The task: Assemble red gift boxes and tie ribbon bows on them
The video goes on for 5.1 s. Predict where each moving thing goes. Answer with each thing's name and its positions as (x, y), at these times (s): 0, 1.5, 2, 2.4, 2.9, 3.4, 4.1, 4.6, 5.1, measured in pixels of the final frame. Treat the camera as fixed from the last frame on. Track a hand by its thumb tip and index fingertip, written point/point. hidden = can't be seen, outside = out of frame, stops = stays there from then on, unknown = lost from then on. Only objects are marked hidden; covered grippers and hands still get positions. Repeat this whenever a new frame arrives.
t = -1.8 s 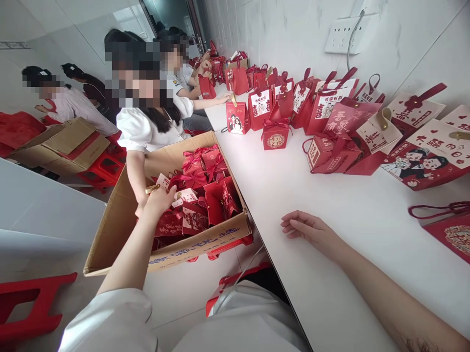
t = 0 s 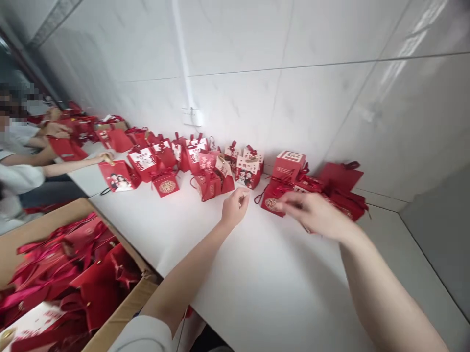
red double-happiness gift box with ribbon bow: hidden (246, 224) (250, 210) stops
left hand: (248, 196)/(248, 192) (234, 216)/(234, 206) (240, 197)/(241, 197) (239, 199)/(242, 198) (237, 195)/(236, 200) (240, 195)/(235, 201) (241, 199)/(233, 205) (242, 201)/(237, 209) (240, 205)/(233, 210)
right hand: (276, 207)/(279, 213) (260, 211)/(255, 202) (256, 201)/(254, 200) (263, 198)/(256, 199) (260, 185)/(266, 203) (255, 192)/(262, 204) (257, 197)/(266, 205) (256, 197)/(254, 198) (254, 204)/(253, 204)

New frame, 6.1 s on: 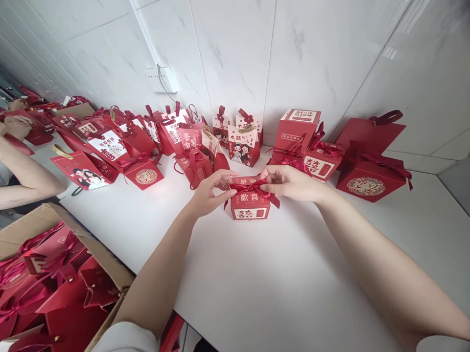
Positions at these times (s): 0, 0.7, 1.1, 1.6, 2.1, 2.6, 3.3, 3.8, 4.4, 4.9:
red double-happiness gift box with ribbon bow: (250, 199) (248, 200) (249, 201) (251, 207) (250, 208) (249, 207) (237, 203) (237, 203) (234, 198) (236, 184)
left hand: (236, 191)/(238, 178) (237, 192)/(237, 186) (238, 194)/(235, 189) (241, 198)/(232, 201) (238, 194)/(229, 201) (235, 195)/(225, 200) (238, 189)/(239, 188) (237, 193)/(238, 194) (228, 215)/(231, 174) (223, 176)/(236, 174)
right hand: (260, 189)/(264, 186) (256, 182)/(266, 192) (256, 183)/(272, 194) (256, 188)/(271, 198) (257, 189)/(273, 196) (260, 189)/(275, 196) (253, 197)/(248, 184) (258, 204)/(242, 181) (260, 223)/(248, 180) (246, 189)/(247, 169)

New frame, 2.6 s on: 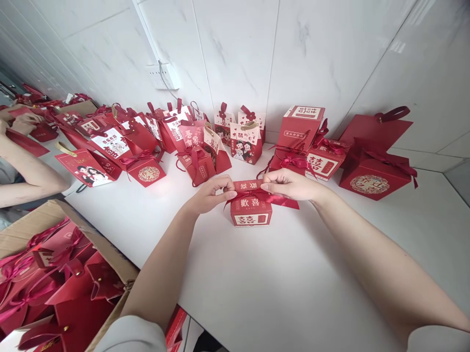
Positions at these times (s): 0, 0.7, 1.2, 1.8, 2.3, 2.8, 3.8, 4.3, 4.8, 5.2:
red double-happiness gift box with ribbon bow: (250, 203) (239, 199) (239, 200) (236, 195) (238, 181) (241, 179) stops
left hand: (237, 192)/(227, 197) (240, 186)/(241, 184) (239, 189)/(240, 190) (229, 212)/(233, 170) (225, 173)/(237, 171) unknown
right hand: (262, 186)/(277, 193) (255, 194)/(250, 181) (260, 201)/(244, 178) (261, 219)/(250, 177) (248, 186)/(248, 166) (251, 191)/(247, 167) (254, 196)/(249, 169) stops

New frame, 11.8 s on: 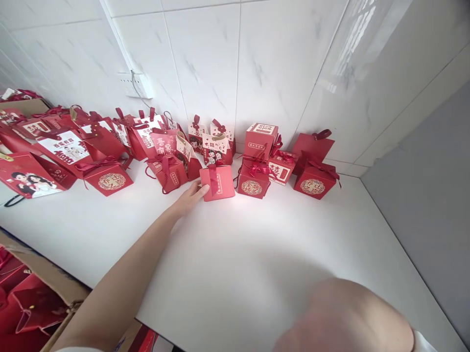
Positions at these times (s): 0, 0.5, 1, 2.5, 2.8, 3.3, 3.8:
red double-happiness gift box with ribbon bow: (217, 182) (210, 175) (216, 179) (217, 189) (217, 188) (217, 188) (214, 191)
left hand: (208, 185)/(209, 179) (194, 176)/(207, 174) (199, 181)/(205, 174) (205, 187)/(209, 188) (201, 184)/(209, 190) (201, 183)/(210, 190) (195, 177)/(209, 195)

